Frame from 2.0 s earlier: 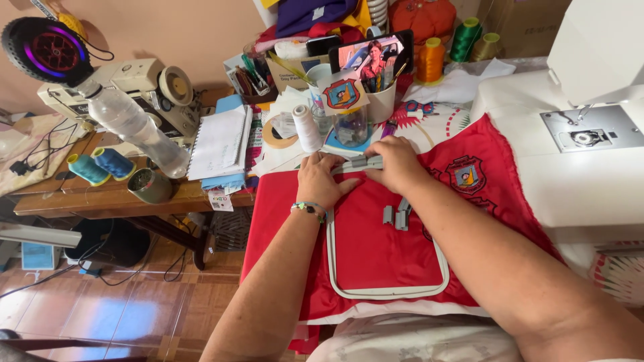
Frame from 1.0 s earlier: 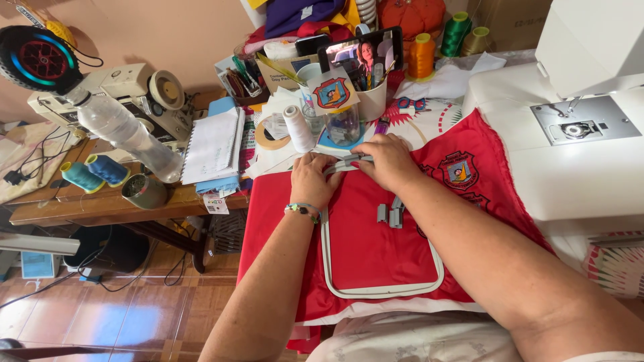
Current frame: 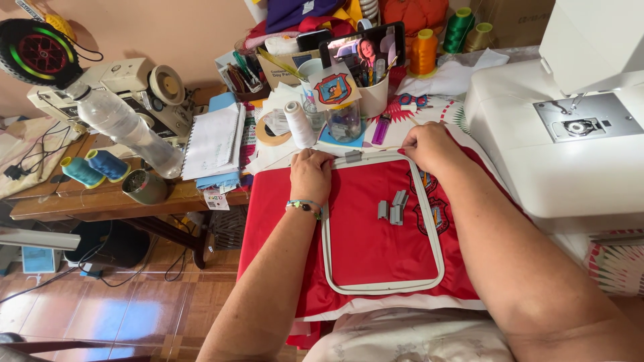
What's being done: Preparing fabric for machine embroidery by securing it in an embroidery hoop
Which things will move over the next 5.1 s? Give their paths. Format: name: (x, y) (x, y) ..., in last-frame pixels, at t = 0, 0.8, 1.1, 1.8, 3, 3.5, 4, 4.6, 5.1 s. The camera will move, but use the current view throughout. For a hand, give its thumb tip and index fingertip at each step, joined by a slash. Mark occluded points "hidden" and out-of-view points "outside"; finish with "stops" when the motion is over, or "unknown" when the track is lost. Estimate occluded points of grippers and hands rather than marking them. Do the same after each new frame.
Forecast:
red fabric with embroidered crests: (388, 231) (389, 231) (389, 231) (389, 231) (389, 231) (389, 231) (399, 230) (405, 235) (405, 235)
right hand: (405, 148)/(404, 147) (353, 156)/(351, 153) (353, 152)/(353, 150) (399, 128)/(401, 122) (371, 153)/(375, 142) (370, 155)/(377, 146) (366, 310)/(369, 283) (357, 310)/(372, 287) (358, 327)/(372, 289)

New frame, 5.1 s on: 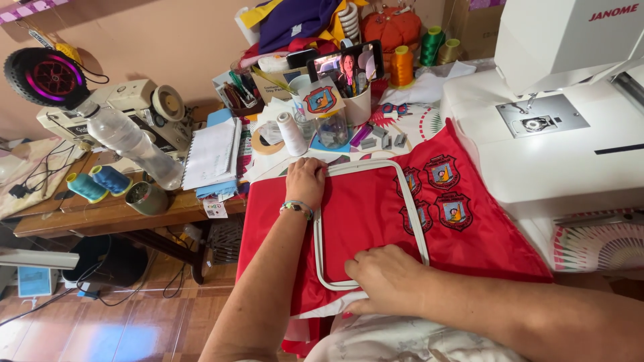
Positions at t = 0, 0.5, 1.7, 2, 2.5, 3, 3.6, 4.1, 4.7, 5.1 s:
left hand: (322, 170)/(325, 166) (321, 169)/(324, 166) (319, 167)/(318, 166) (319, 166)/(319, 165) (317, 164)/(319, 164) (317, 165)/(318, 165) (316, 164)/(317, 163) (317, 163)/(317, 163) (325, 180)/(321, 171) (325, 188)/(322, 174)
right hand: (348, 312)/(360, 277) (390, 172)/(397, 166) (402, 150)/(402, 150) (405, 152)/(401, 149) (404, 151)/(401, 148) (399, 154)/(395, 151) (395, 153)/(388, 147) (398, 152)/(394, 148) (395, 152)/(395, 146) (392, 167)/(390, 162)

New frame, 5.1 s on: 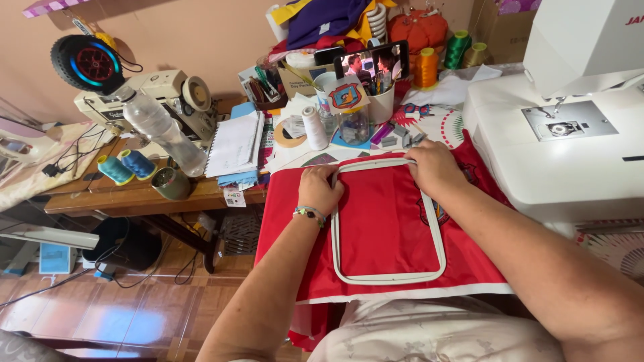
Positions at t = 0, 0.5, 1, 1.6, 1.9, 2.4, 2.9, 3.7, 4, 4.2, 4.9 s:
left hand: (340, 182)/(339, 168) (338, 184)/(339, 170) (337, 181)/(338, 167) (338, 184)/(337, 167) (337, 182)/(337, 166) (334, 180)/(338, 167) (333, 179)/(337, 169) (332, 177)/(337, 169) (331, 177)/(337, 170) (334, 178)/(336, 170) (324, 180)/(332, 173)

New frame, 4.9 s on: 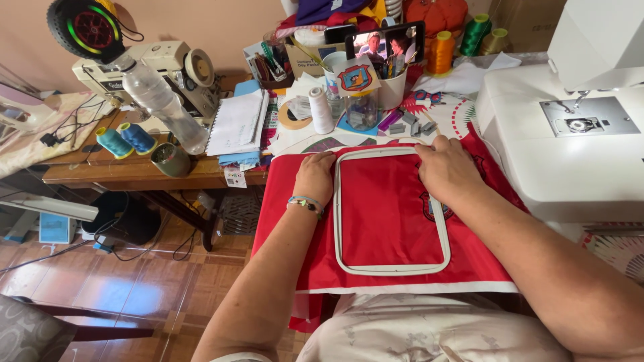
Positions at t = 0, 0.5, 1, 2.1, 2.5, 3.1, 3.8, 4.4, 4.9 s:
red fabric with embroidered crests: (393, 215) (393, 215) (392, 216) (393, 219) (392, 213) (395, 212) (397, 209) (400, 204) (395, 210)
left hand: (328, 164)/(336, 157) (325, 165)/(337, 155) (343, 169)/(340, 156) (343, 171)/(342, 156) (347, 164)/(345, 151) (358, 161)/(355, 142) (401, 261)/(412, 213) (395, 261)/(405, 222) (389, 252)/(397, 216)
right hand: (422, 162)/(422, 156) (422, 163)/(416, 150) (420, 164)/(413, 151) (413, 166)/(414, 150) (416, 161)/(418, 143) (432, 159)/(422, 146) (437, 158)/(426, 149) (384, 219)/(372, 191) (381, 226)/(370, 205)

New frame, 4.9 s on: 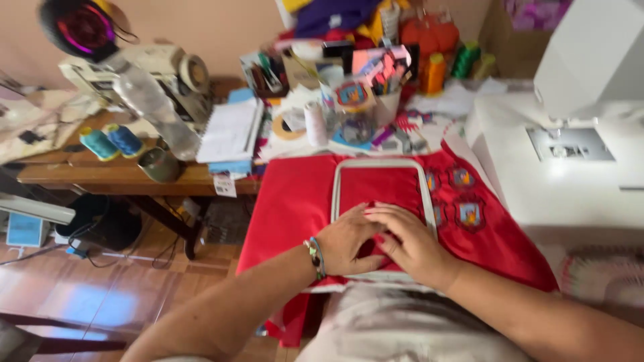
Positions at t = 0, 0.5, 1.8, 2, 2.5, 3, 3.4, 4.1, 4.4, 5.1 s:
gray hoop clip: (392, 143) (392, 143) (392, 143) (392, 143) (392, 143) (392, 143) (392, 143) (392, 143) (361, 187) (330, 180)
gray hoop clip: (411, 143) (411, 143) (411, 143) (411, 143) (411, 143) (411, 143) (411, 143) (411, 143) (411, 143) (401, 173)
left hand: (382, 265)/(391, 229) (353, 211)/(335, 176) (352, 203)/(338, 175) (357, 175)/(362, 165) (356, 171)/(364, 163) (354, 170)/(355, 150) (350, 168)/(356, 156) (346, 181)/(344, 166) (346, 204)/(334, 186) (340, 200)/(327, 184)
right hand: (377, 238)/(365, 217) (382, 143)/(403, 125) (362, 151)/(365, 136) (370, 184)/(372, 174) (392, 159)/(393, 150) (373, 161)/(371, 155) (370, 156)/(363, 152) (381, 177)/(381, 171) (367, 186)/(357, 182) (340, 177)/(324, 181)

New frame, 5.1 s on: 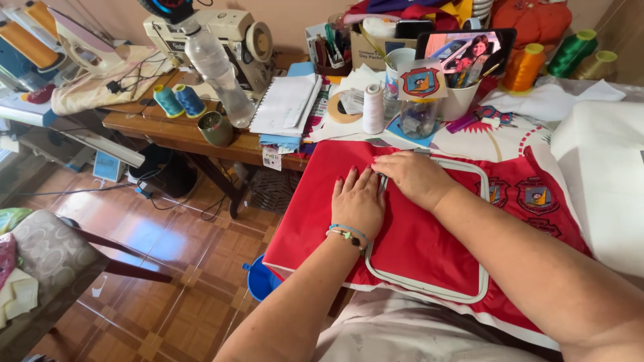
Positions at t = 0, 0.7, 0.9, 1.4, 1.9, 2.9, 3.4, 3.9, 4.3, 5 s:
white embroidery hoop: (428, 225) (428, 225) (428, 225) (428, 225) (428, 225) (428, 225) (428, 225) (428, 225) (433, 209) (437, 206)
red fabric with embroidered crests: (426, 225) (426, 225) (426, 225) (426, 225) (426, 225) (426, 225) (426, 225) (426, 225) (436, 216) (438, 210)
gray hoop clip: (441, 207) (442, 209) (423, 211) (373, 237) (376, 231) hidden hidden (382, 228) stops
gray hoop clip: (454, 221) (454, 221) (454, 221) (454, 221) (454, 221) (454, 221) (454, 221) (458, 221) (449, 244) (458, 272)
left hand: (385, 192)/(375, 173) (390, 229)/(374, 211) (385, 248)/(370, 221) (375, 255)/(366, 225) (373, 254)/(365, 225) (371, 252)/(354, 212) (370, 254)/(375, 214) (428, 319)/(434, 279) (434, 287)/(433, 286) (432, 279)/(432, 270)
right hand: (390, 167)/(372, 168) (442, 221)/(441, 201) (428, 214)/(426, 206) (383, 235)/(366, 218) (380, 230)/(370, 222) (374, 225)/(359, 220) (462, 223)/(452, 215) (467, 245)/(443, 223) (448, 255)/(445, 239) (460, 287)/(450, 271)

